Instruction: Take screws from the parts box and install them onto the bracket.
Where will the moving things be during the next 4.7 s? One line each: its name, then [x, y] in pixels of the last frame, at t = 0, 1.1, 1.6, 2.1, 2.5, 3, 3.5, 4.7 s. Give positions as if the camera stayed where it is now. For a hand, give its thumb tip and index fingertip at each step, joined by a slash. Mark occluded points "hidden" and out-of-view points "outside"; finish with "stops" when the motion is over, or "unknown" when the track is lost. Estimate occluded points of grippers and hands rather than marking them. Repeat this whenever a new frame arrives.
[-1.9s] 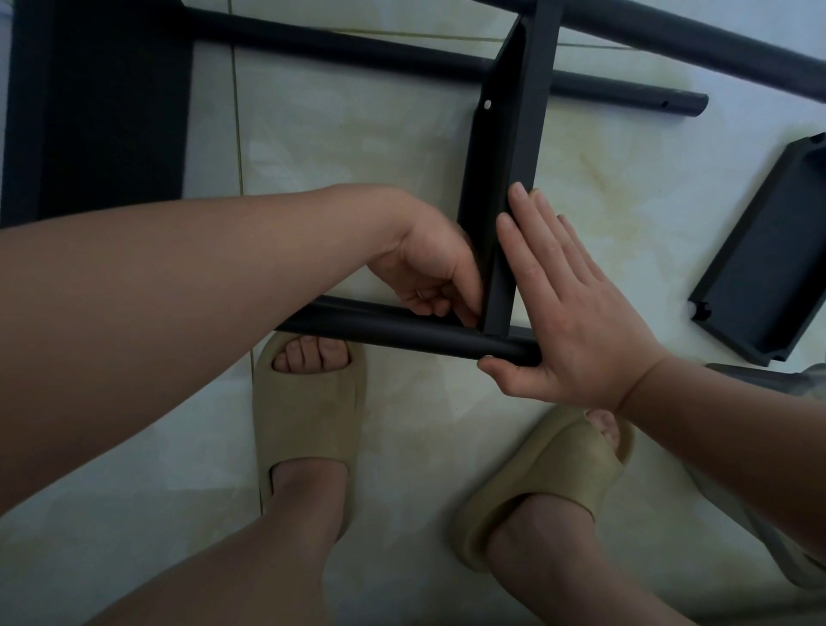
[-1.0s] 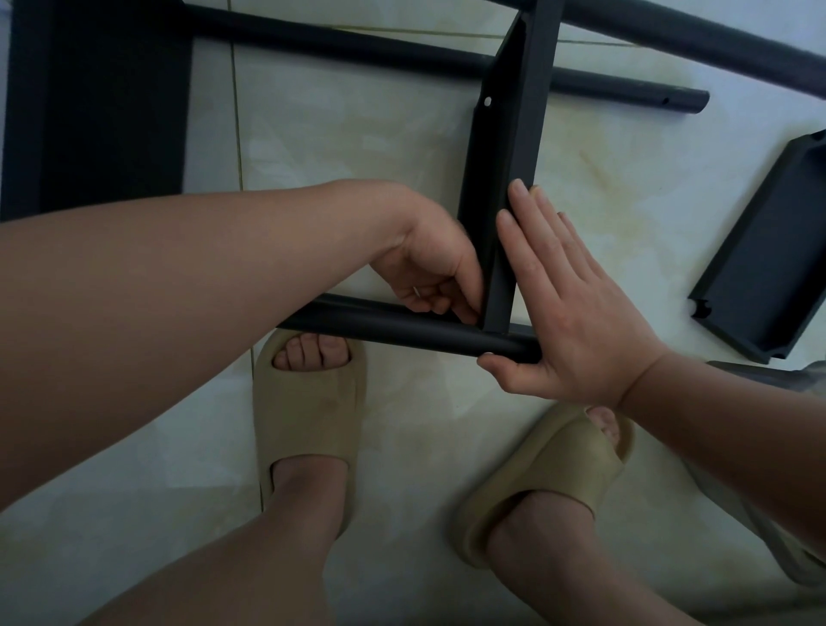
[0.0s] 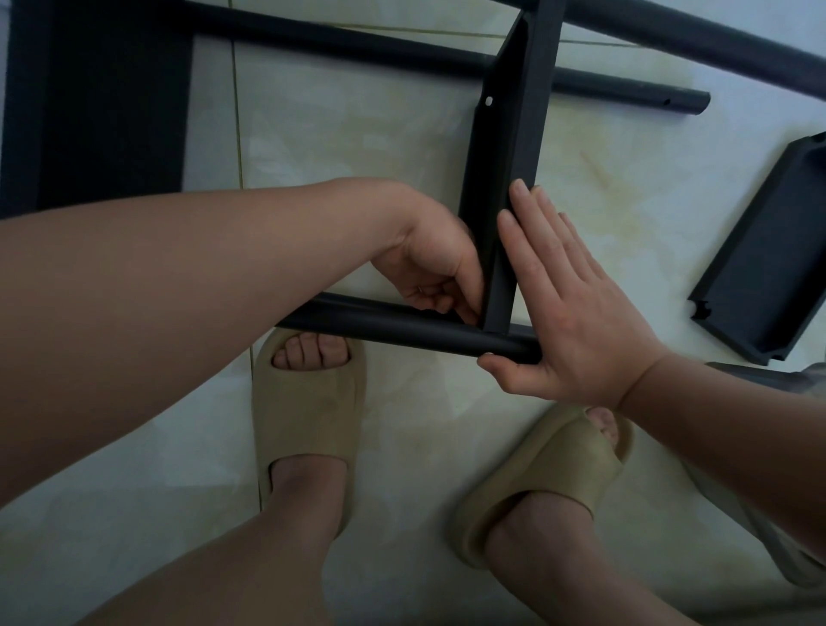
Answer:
black metal rack frame: [505, 174] [504, 174] [504, 173] [504, 173] [501, 168] [506, 150] [562, 203] [534, 161]
left hand: [472, 319]/[479, 318] [472, 317]/[481, 313] [475, 315]/[477, 323] [470, 316]/[479, 318] [458, 292]/[463, 295] [417, 347]/[402, 324] [549, 163]/[542, 148] [736, 29]/outside
right hand: [477, 339]/[511, 211] [476, 338]/[510, 210] [475, 338]/[511, 210] [477, 338]/[511, 210] [476, 342]/[509, 212] [501, 337]/[518, 192] outside unknown

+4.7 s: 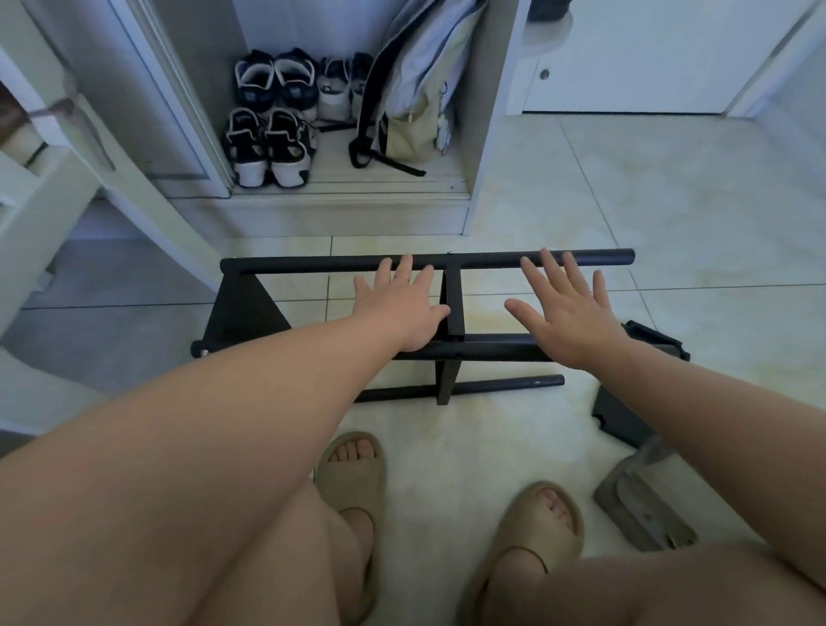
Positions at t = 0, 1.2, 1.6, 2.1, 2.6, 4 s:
left hand: [444, 300]/[426, 261] [626, 483]/[616, 463] [636, 489]/[629, 482] [632, 490]/[615, 472] [600, 432]/[588, 438] [454, 321]/[452, 326]
right hand: [512, 299]/[525, 257] [709, 540]/[708, 535] [686, 546]/[681, 526] [721, 517]/[709, 510] [726, 416]/[705, 422] [485, 333]/[479, 333]

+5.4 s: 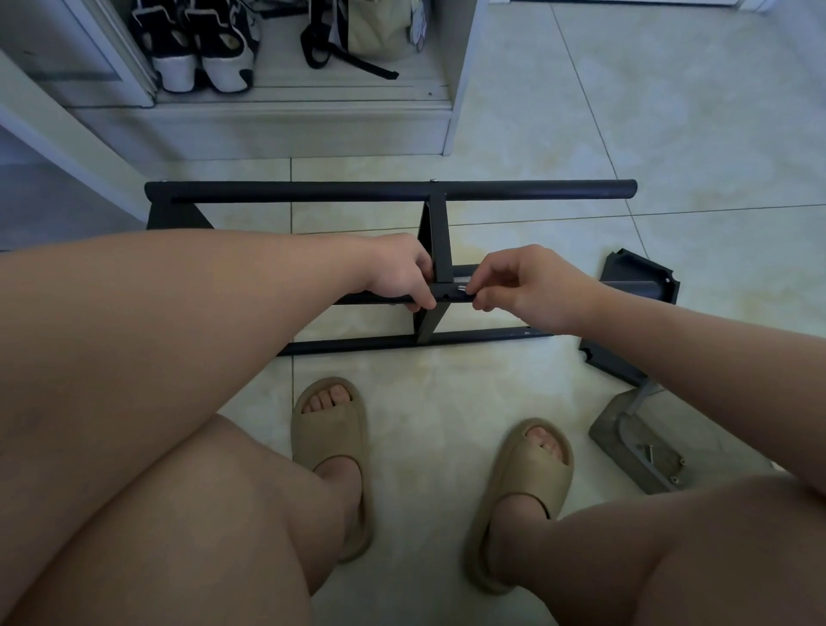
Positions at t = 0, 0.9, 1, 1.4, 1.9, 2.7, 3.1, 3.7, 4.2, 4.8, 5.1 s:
black metal rack frame: [438, 256] [439, 252] [439, 251] [439, 250] [438, 252] [439, 255] [438, 255] [439, 253] [438, 254] [439, 256] [437, 283]
silver screw: [462, 288] [453, 296] stops
left hand: [430, 306]/[427, 299] [435, 296]/[426, 291] [436, 295]/[427, 290] [436, 294]/[424, 289] [436, 298]/[423, 294] [432, 300]/[422, 302] [434, 301]/[423, 303] [430, 298]/[423, 300] [423, 299]/[432, 298] [441, 264]/[435, 237] [570, 303]/[561, 265]
right hand: [483, 297]/[471, 297] [459, 309]/[464, 308] [460, 309]/[465, 310] [458, 304]/[464, 305] [457, 301]/[462, 304] [462, 297]/[453, 305] [462, 299]/[456, 307] [463, 297]/[455, 303] [455, 291]/[460, 297] [509, 297]/[507, 270] [634, 354]/[645, 282]

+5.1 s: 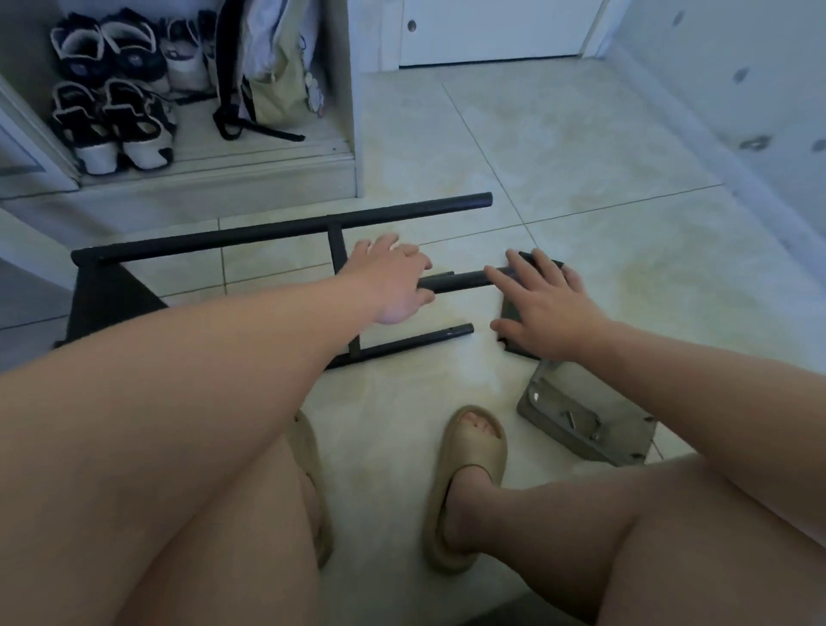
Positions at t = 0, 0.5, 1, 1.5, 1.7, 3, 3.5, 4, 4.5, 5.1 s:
black metal rack frame: [341, 265] [341, 265] [341, 265] [341, 265] [341, 265] [341, 265] [340, 275] [348, 291] [351, 309] [357, 309]
left hand: [432, 287]/[427, 261] [553, 369]/[550, 350] [533, 383]/[527, 385] [535, 380]/[533, 383] [535, 377]/[523, 373] [292, 258]/[299, 278] [330, 259]/[317, 280] [338, 288]/[338, 316] [345, 308]/[341, 334] [321, 331]/[350, 332]
right hand: [490, 317]/[488, 262] [585, 397]/[584, 363] [573, 432]/[567, 424] [551, 424]/[546, 420] [566, 410]/[565, 408] [344, 271]/[343, 262] [337, 301]/[365, 304] [334, 332]/[360, 330] [335, 349]/[344, 257] [334, 344]/[344, 262]

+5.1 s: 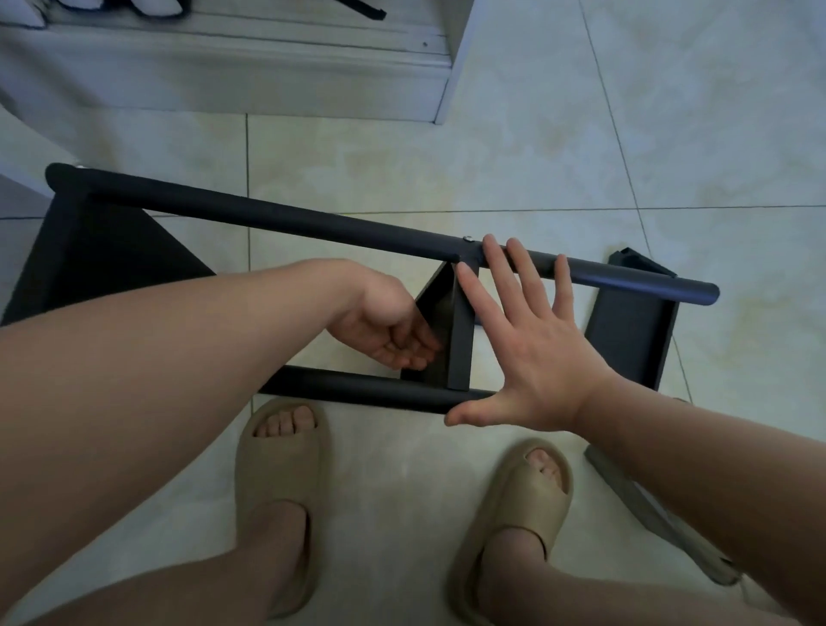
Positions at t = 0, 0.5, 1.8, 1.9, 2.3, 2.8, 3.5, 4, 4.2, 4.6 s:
left hand: [394, 343]/[434, 355] [428, 355]/[435, 363] [441, 373]/[445, 381] [439, 374]/[444, 382] [442, 373]/[444, 381] [440, 375]/[444, 381] [441, 374]/[447, 384] [441, 378]/[444, 384] stops

